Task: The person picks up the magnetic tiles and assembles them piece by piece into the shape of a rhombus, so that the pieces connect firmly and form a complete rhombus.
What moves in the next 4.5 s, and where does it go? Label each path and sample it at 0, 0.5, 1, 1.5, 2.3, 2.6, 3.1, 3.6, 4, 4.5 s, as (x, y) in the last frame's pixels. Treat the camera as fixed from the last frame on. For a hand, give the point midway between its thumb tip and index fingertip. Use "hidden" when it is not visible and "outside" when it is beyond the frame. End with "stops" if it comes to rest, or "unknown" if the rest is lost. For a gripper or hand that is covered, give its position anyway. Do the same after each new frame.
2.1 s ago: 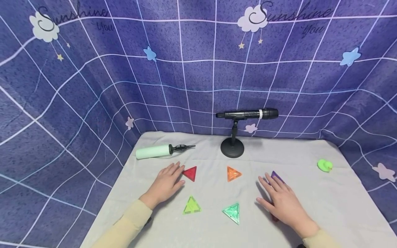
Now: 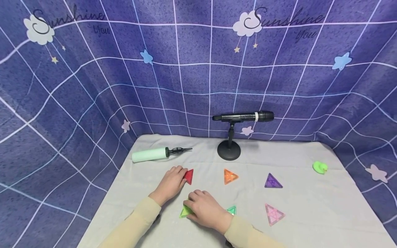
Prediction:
red triangular magnetic tile: (189, 176) (188, 175) (185, 176) (185, 178) (186, 182) (188, 182) stops
lime green triangular magnetic tile: (186, 211) (186, 210) (187, 206) (189, 200) (193, 193) (193, 190) stops
left hand: (183, 175) (182, 175) (180, 178) (177, 180) (180, 186) (184, 186) (186, 187) (187, 188) (186, 191) (185, 192)
right hand: (182, 211) (182, 210) (183, 204) (185, 198) (190, 193) (189, 190) stops

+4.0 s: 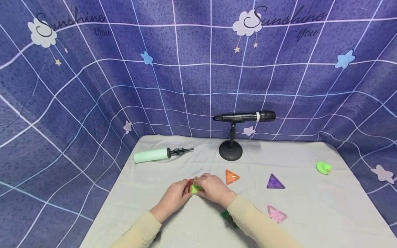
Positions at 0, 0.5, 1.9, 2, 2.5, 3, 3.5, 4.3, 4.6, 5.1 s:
orange triangular magnetic tile: (231, 177) (231, 177) (230, 177) (230, 177) (231, 176) (232, 178) (231, 179) (218, 180) (214, 180) (206, 181)
right hand: (192, 191) (192, 190) (228, 177) (228, 177) (229, 176) (232, 179) (232, 183) (219, 186) (213, 186) (206, 187)

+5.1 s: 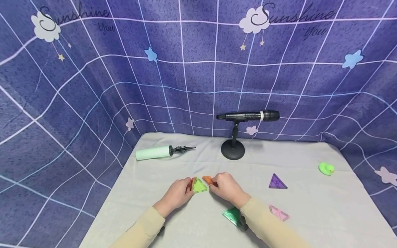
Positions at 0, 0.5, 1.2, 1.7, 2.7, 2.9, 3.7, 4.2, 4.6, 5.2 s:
left hand: (188, 190) (188, 190) (188, 190) (189, 191) (188, 191) (187, 193) (214, 208) (223, 214) stops
right hand: (208, 186) (204, 185) (201, 185) (200, 186) (201, 187) (205, 185) (241, 179) (259, 178) (264, 181) (266, 181)

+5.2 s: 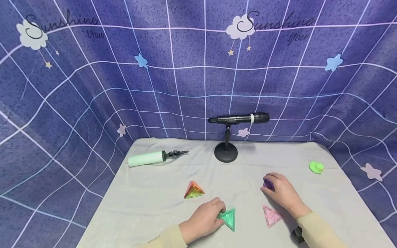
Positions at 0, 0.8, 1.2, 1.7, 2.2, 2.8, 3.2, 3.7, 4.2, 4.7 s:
teal green triangular magnetic tile: (229, 218) (227, 213) (224, 205) (224, 199) (223, 196) (223, 192) stops
purple triangular magnetic tile: (269, 185) (264, 186) (256, 188) (249, 190) (242, 192) (235, 194) (231, 195) stops
left hand: (221, 218) (218, 213) (214, 208) (213, 203) (213, 201) (214, 198) (215, 198) (215, 197) (216, 197) (217, 194)
right hand: (259, 182) (253, 185) (247, 187) (240, 189) (233, 191) (226, 194) (222, 195) stops

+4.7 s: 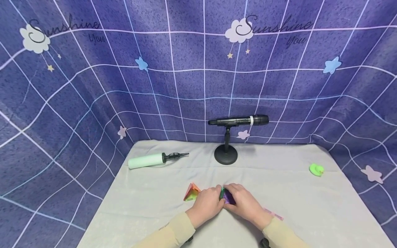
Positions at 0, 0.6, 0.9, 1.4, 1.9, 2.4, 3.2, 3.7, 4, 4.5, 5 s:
pink triangular magnetic tile: (274, 215) (272, 214) (271, 214) (270, 214) (270, 218) (272, 219) (272, 220) (273, 220) (270, 215) (263, 208) (253, 202)
right hand: (220, 195) (234, 200) (246, 203) (258, 212) (267, 219) (273, 223) (273, 222) (272, 221) (270, 222) (264, 218) (254, 212)

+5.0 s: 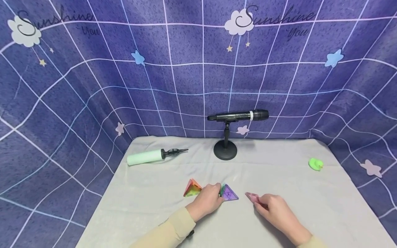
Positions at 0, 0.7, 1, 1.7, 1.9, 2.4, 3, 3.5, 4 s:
pink triangular magnetic tile: (252, 198) (237, 190) (235, 188) (233, 189) stops
left hand: (218, 196) (217, 196) (217, 196) (218, 197) (219, 197) (219, 197) (216, 196) (192, 173) (186, 181)
right hand: (254, 207) (238, 197) (236, 196) (232, 194) (230, 192) (229, 192) (229, 194) (232, 183) (224, 185)

